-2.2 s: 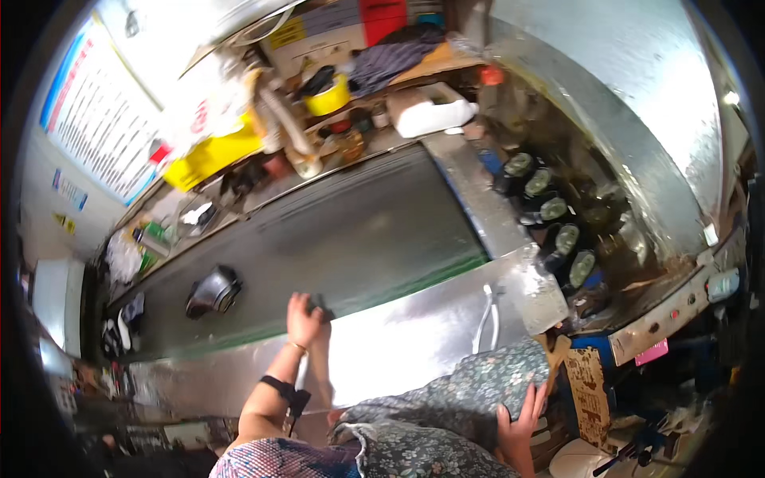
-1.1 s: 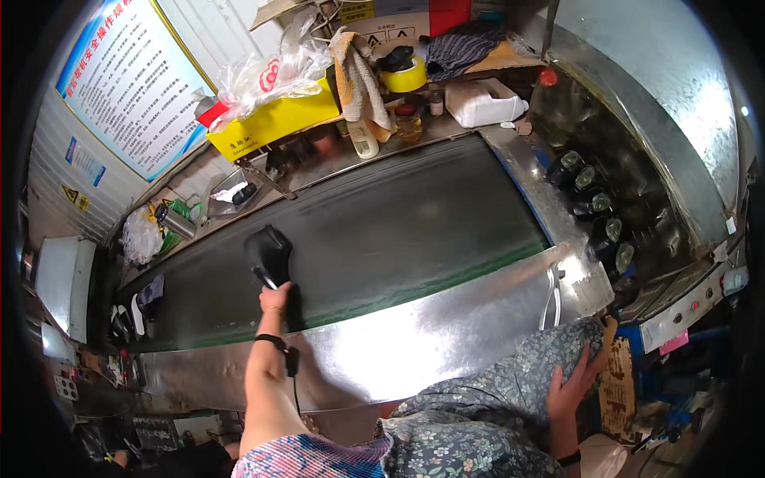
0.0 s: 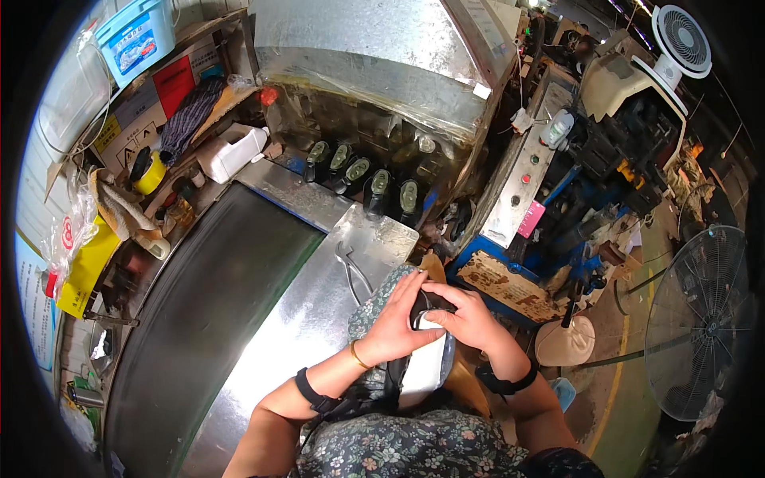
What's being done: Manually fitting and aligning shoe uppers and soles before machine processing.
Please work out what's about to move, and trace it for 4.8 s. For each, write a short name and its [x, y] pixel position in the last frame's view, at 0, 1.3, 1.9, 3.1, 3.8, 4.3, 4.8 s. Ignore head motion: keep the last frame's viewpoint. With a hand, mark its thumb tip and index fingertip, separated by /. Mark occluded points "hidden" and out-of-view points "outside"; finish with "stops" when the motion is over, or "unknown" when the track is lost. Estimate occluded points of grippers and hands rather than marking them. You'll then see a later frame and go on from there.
black ankle boot on a green last: [421, 355] [414, 345] [396, 341] [418, 353] [408, 350] [404, 357] [405, 348]
left hand: [440, 334]/[425, 273] [416, 309]/[406, 280] [386, 311]/[372, 311] [425, 317]/[424, 290] [396, 326]/[393, 313] [392, 385]/[373, 353] [383, 387]/[388, 370]
right hand: [428, 316]/[427, 287] [424, 320]/[432, 304] [399, 351]/[425, 323] [442, 294]/[422, 288] [423, 308]/[418, 285] [424, 318]/[422, 295] [430, 301]/[421, 283]

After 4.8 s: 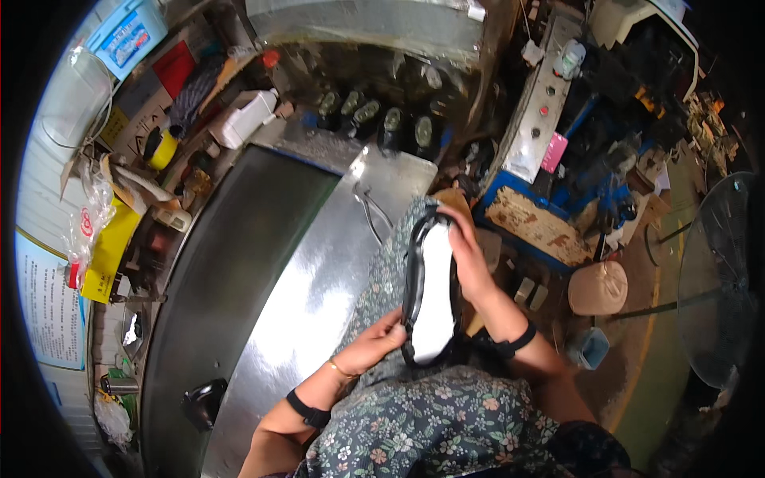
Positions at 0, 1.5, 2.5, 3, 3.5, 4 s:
black ankle boot on a green last: [430, 289] [312, 101] stops
black ankle boot on a green last: [350, 108] [352, 101] [364, 95] stops
left hand: [405, 328]/[411, 312] [344, 119]/[327, 112] [408, 140]/[402, 122] [437, 152]/[440, 132] [441, 164]/[441, 149] [346, 308]/[343, 285]
right hand: [449, 229]/[439, 211] [403, 295]/[385, 275] [401, 304]/[383, 292] [399, 270]/[385, 260] [390, 267]/[384, 251] [397, 255]/[392, 247]

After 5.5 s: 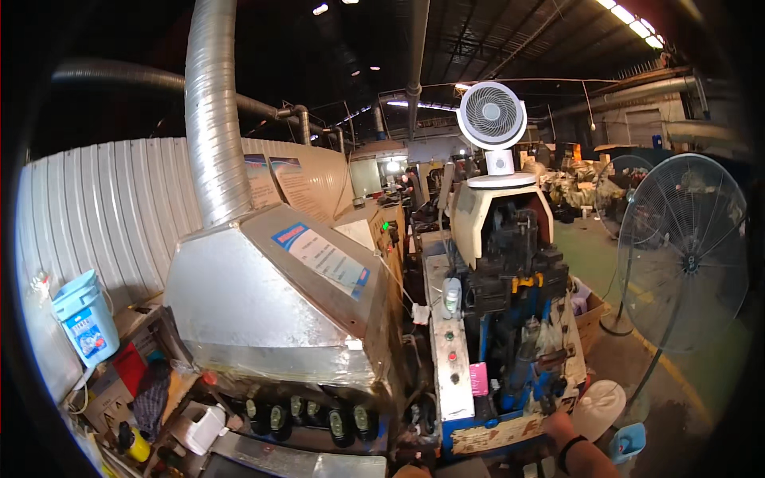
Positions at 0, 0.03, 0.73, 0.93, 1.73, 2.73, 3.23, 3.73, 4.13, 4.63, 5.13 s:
left hand: outside/[468, 475] outside/[473, 475] outside unknown
right hand: [547, 422]/[552, 423] [547, 421]/[552, 423] [550, 421]/[556, 422] [549, 420]/[555, 421] [547, 420]/[553, 421] [550, 419]/[554, 419] [549, 421]/[554, 420] [551, 421]/[555, 421] [550, 420]/[555, 421] [538, 412]/[544, 404] [508, 424]/[508, 417]

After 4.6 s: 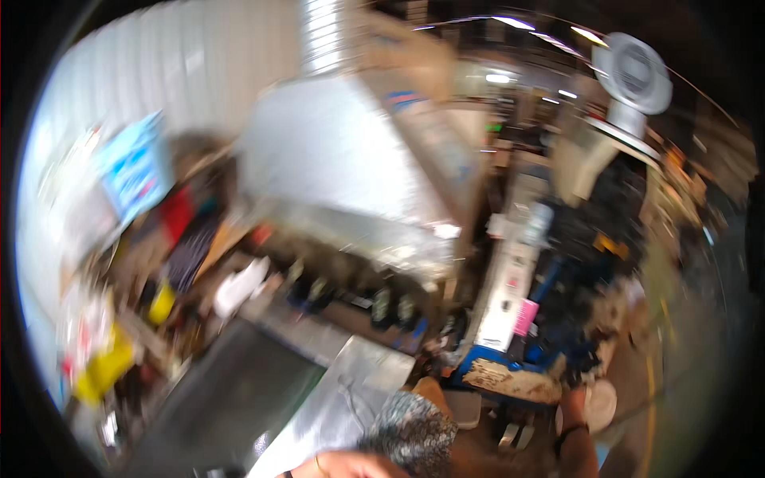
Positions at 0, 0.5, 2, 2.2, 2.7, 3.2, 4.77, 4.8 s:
black ankle boot on a green last: hidden [226, 468] [411, 451] [416, 451] [430, 442] [424, 455] [409, 454] [410, 454]
left hand: outside [215, 455]/[193, 457] [417, 442]/[408, 393] [418, 441]/[407, 395] [425, 406]/[420, 380] [415, 425]/[414, 403] [415, 409]/[424, 403] [414, 410]/[423, 404]
right hand: [566, 386]/[573, 382] [534, 381]/[538, 375] [403, 430]/[403, 405] [405, 430]/[406, 407] [454, 426]/[449, 429] [431, 440]/[442, 429] [421, 408]/[412, 401] [421, 408]/[414, 400]

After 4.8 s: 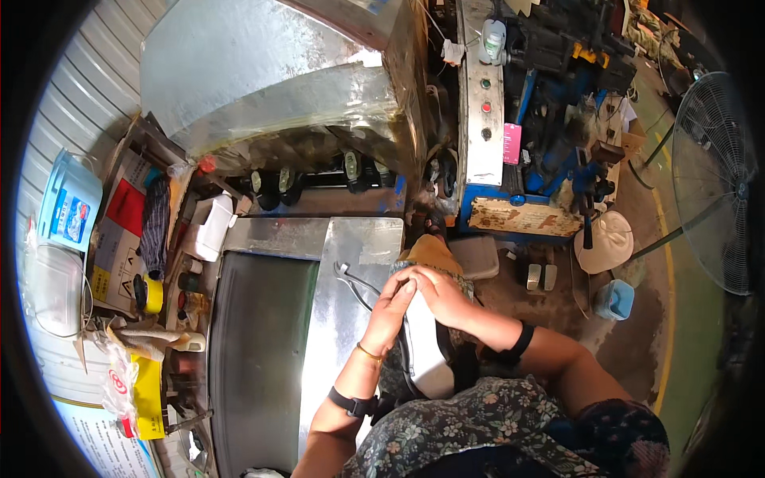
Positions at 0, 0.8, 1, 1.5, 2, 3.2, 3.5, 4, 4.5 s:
black ankle boot on a green last: [424, 338] [375, 376] [371, 369] [421, 339] [421, 345] [312, 242] [298, 186] stops
black ankle boot on a green last: [260, 466] [260, 466] [260, 466] [260, 466] [260, 466] [260, 466] [260, 466] [260, 466] [260, 448]
left hand: [406, 286]/[414, 274] [348, 313]/[360, 321] [334, 318]/[348, 314] [392, 272]/[411, 273] [388, 266]/[411, 271] [282, 249]/[280, 249] [307, 196]/[283, 191] [284, 355]/[262, 348] [277, 439]/[282, 444]
right hand: [412, 280]/[403, 274] [363, 388]/[333, 361] [360, 351]/[345, 326] [428, 307]/[433, 291] [425, 341]/[435, 296] [378, 302]/[367, 286] [386, 315]/[385, 309] [393, 305]/[392, 304] [387, 307]/[388, 304]

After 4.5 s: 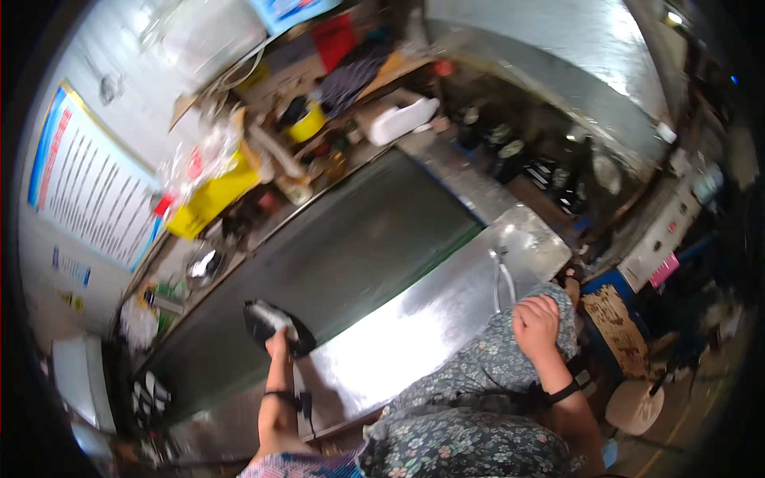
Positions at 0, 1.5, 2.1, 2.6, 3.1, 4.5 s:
black ankle boot on a green last: [277, 326] [578, 375] [584, 357] [574, 356] [566, 342] [571, 358]
left hand: [289, 325]/[287, 332] [556, 289]/[563, 299] [566, 323]/[567, 293] [563, 327]/[564, 296] [545, 309]/[529, 312] [568, 326]/[576, 304]
right hand: [519, 311]/[521, 310] [552, 338]/[560, 316] [599, 338]/[570, 347] [563, 343]/[565, 334] [546, 349]/[567, 329] [594, 319]/[578, 306]

